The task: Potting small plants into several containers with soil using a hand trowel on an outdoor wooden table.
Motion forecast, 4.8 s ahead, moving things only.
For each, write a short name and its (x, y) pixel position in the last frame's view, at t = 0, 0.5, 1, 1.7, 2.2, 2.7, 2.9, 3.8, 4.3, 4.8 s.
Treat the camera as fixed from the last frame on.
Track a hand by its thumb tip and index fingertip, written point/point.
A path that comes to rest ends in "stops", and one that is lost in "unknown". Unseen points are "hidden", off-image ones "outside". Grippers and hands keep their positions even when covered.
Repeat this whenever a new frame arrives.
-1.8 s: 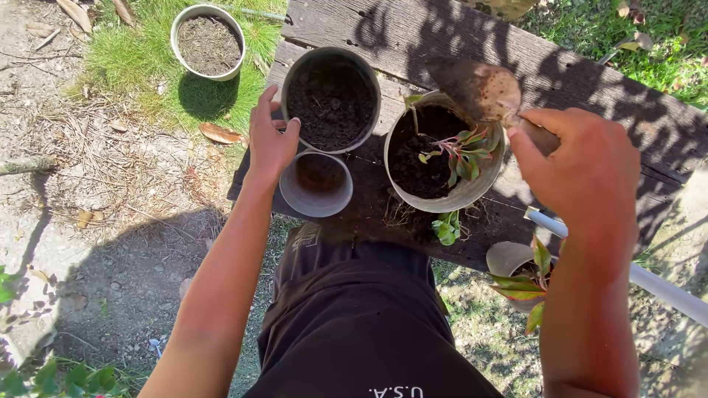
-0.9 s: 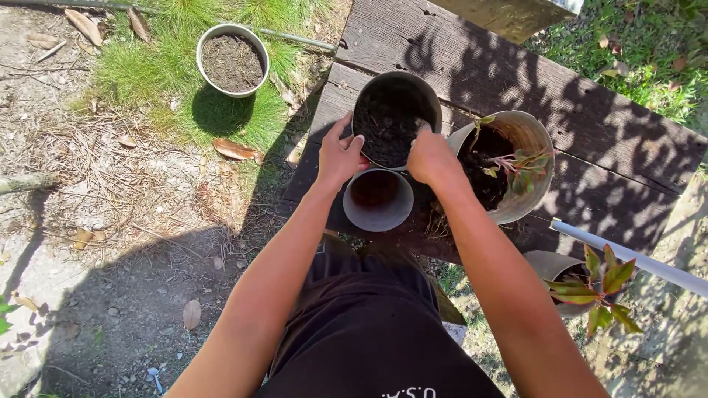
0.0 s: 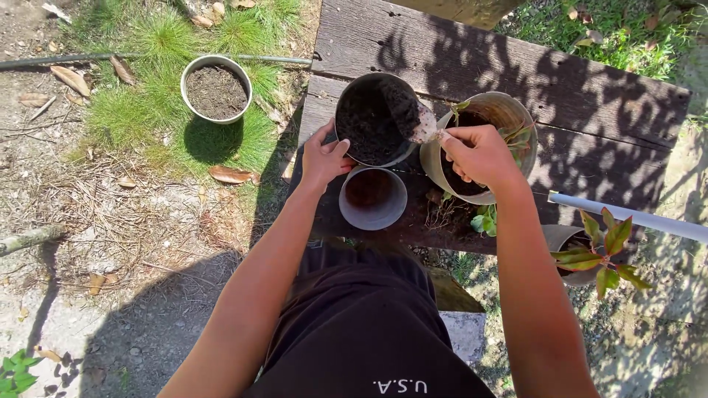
metal hand trowel: (418, 122) (513, 165) (552, 213) (590, 165) (586, 154) (567, 137) (560, 129) (535, 129) (519, 140) (595, 142)
large beige pot with red-green plant: (482, 148) (482, 148) (482, 148) (493, 151) (495, 154) (501, 156) stops
left hand: (346, 142)/(333, 119) (348, 144)/(322, 123) (455, 176)/(463, 152) (447, 177)/(455, 138) (448, 161)/(463, 124) (480, 168)/(488, 150) (479, 168)/(483, 161) (475, 175)/(483, 168) (476, 173)/(484, 165) (471, 168)/(481, 159)
right hand: (444, 141)/(438, 146) (550, 199)/(536, 185) (585, 248)/(572, 237) (620, 195)/(607, 183) (616, 178)/(606, 169) (599, 161)/(593, 153) (595, 149)/(588, 138) (545, 164)/(538, 151) (558, 178)/(536, 160) (635, 178)/(632, 160)

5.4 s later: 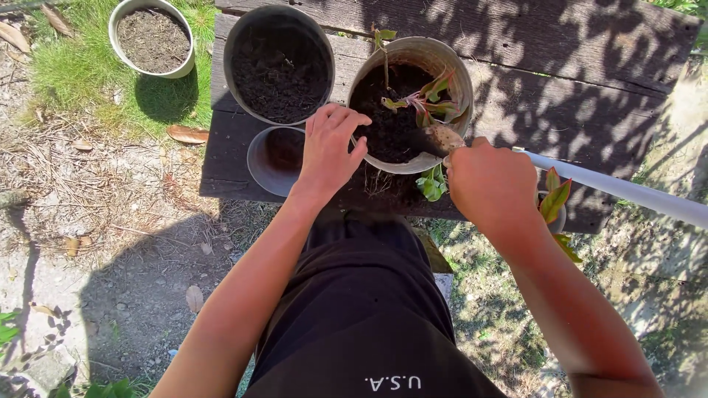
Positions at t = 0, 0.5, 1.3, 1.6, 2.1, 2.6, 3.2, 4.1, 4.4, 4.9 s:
metal hand trowel: (439, 139) (445, 137) (437, 138) (424, 137) (428, 138) (424, 141) (424, 144) (406, 140) (431, 135) (401, 142)
left hand: (363, 140)/(367, 121) (361, 140)/(366, 127) (360, 140)/(365, 127) (361, 140)/(366, 128) (362, 140)/(366, 128) (361, 140)/(366, 128) (363, 139)/(367, 129) (350, 123)/(364, 119) (350, 125)/(363, 119) (361, 124)/(365, 107)
right hand: (460, 170)/(468, 177) (464, 167)/(476, 169) (454, 165)/(463, 164) (445, 164)/(448, 155) (447, 163)/(458, 165) (446, 163)/(446, 160) (449, 160)/(447, 161) (431, 165)/(433, 158) (445, 168)/(455, 169) (415, 165)/(423, 167)

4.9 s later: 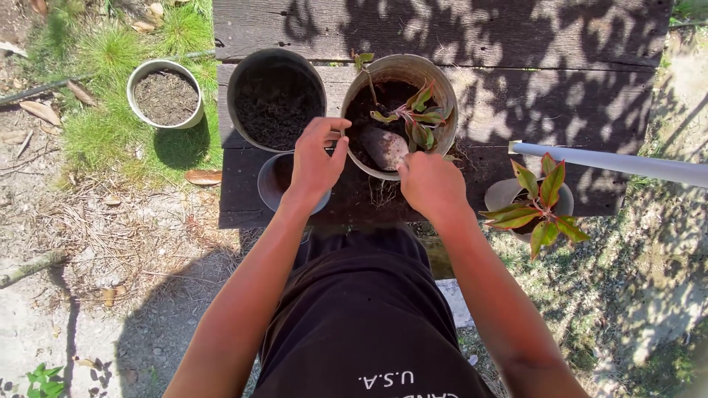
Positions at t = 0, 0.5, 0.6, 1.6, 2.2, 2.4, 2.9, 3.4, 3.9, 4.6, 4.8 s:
metal hand trowel: (386, 149) (397, 145) (397, 152) (292, 92) (272, 108) (273, 111) (280, 118) (282, 103) (315, 69) (404, 57) (411, 65)
large beige pot with red-green plant: (399, 116) (414, 116) (410, 116) (381, 115) stops
dark grey pot of soil: (277, 99) (277, 99) (277, 99) (212, 101) (224, 87) (230, 88) (248, 97) (260, 96) stops
left hand: (346, 137)/(347, 121) (359, 129)/(354, 98) (358, 130)/(351, 99) (234, 134)/(215, 93) (234, 128)/(215, 86) (233, 128)/(213, 88) (234, 130)/(212, 89) (239, 119)/(214, 90) (222, 111)/(199, 87) (340, 120)/(342, 96) (338, 118)/(340, 99)
right hand: (402, 169)/(411, 170) (409, 165)/(419, 172) (414, 173)/(422, 181) (303, 126)/(305, 119) (280, 153)/(283, 138) (276, 152)/(281, 140) (288, 131)/(293, 127) (304, 117)/(307, 114) (357, 81)/(349, 77) (435, 71)/(434, 64) (441, 79)/(440, 71)

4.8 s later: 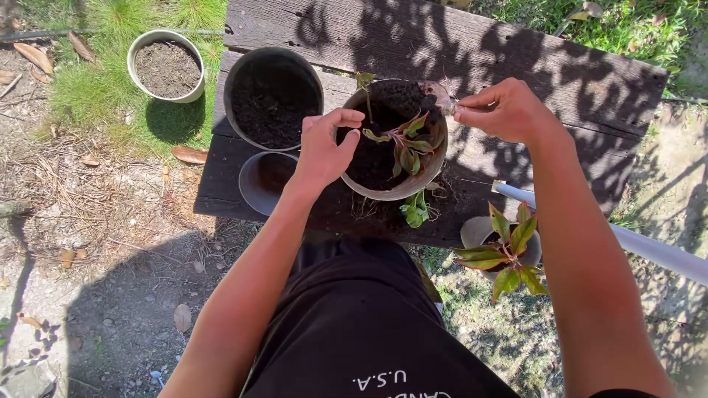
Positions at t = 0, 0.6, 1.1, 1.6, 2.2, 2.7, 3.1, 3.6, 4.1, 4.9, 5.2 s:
metal hand trowel: (433, 97) (432, 100) (436, 98) (420, 107) (437, 96) (432, 112) (462, 138) (503, 176) (440, 186) (441, 174) (447, 166)
large beige pot with red-green plant: (391, 139) (391, 139) (391, 139) (391, 139) (391, 139) (391, 139) (402, 136) (417, 138) (419, 150) stops
left hand: (356, 135)/(361, 118) (360, 140)/(367, 127) (361, 143)/(369, 130) (371, 160)/(379, 141) (366, 159)/(375, 145) (354, 148)/(351, 123) (348, 149)/(342, 121) (396, 199)/(386, 181) (431, 155)/(463, 122) (427, 146)/(426, 128) (419, 148)/(415, 133)
right hand: (459, 116)/(458, 107) (449, 123)/(449, 110) (458, 127)/(458, 112) (447, 127)/(445, 118) (450, 121)/(457, 118) (461, 129)/(457, 127) (469, 141)/(467, 131) (519, 198)/(523, 199) (450, 206)/(452, 204) (441, 203)/(443, 199) (449, 201)/(451, 186)

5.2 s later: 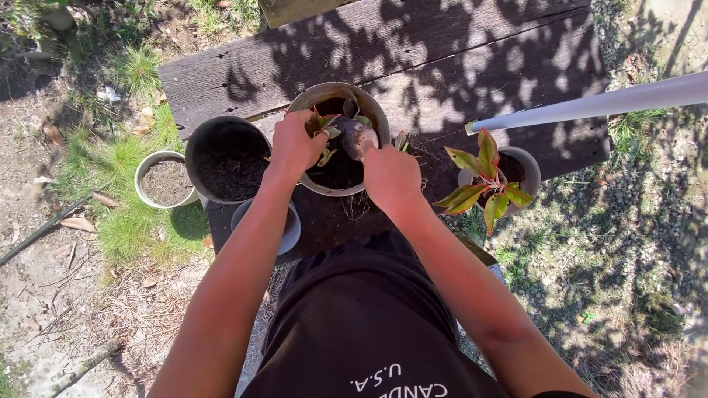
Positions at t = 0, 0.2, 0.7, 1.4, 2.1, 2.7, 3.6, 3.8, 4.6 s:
metal hand trowel: (356, 138) (353, 146) (364, 151) (367, 135) (370, 115) (378, 95) (203, 182) (204, 169) (234, 177)
large beige pot with red-green plant: (336, 138) (336, 138) (336, 138) (336, 138) (332, 133) (316, 91) (308, 101) stops
left hand: (325, 135)/(318, 125) (324, 134)/(318, 124) (333, 136)/(332, 128) (304, 181)/(253, 150) (318, 189)/(293, 157) (308, 162)/(278, 129) (196, 199)/(175, 187) (194, 202)/(169, 182) (211, 199)/(190, 177)
right hand: (374, 167)/(372, 154) (371, 168)/(369, 158) (395, 165)/(394, 159) (383, 139)/(384, 145) (400, 134)/(391, 123) (411, 118)/(410, 100) (234, 198)/(233, 195) (231, 183)/(232, 181) (243, 191)/(245, 182)

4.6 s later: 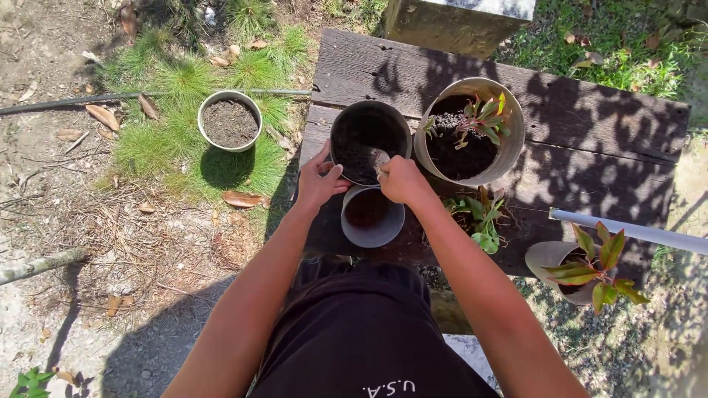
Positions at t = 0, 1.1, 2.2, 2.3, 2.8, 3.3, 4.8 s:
metal hand trowel: (376, 160) (470, 182) (479, 150) (480, 149) (480, 149) (499, 160) (424, 186)
dark grey pot of soil: (371, 143) (383, 140) (383, 140) (383, 140) (383, 140) (383, 140) (381, 119)
left hand: (339, 168)/(327, 139) (421, 177)/(420, 149) (435, 167)/(435, 144) (435, 167)/(436, 143) (438, 170)/(438, 144) (437, 174)/(436, 144) (354, 154)/(339, 137)
right hand: (380, 176)/(380, 169) (495, 205)/(485, 194) (495, 185)/(484, 168) (500, 188)/(487, 167) (490, 179)/(485, 169) (517, 185)/(508, 176) (442, 222)/(444, 207)

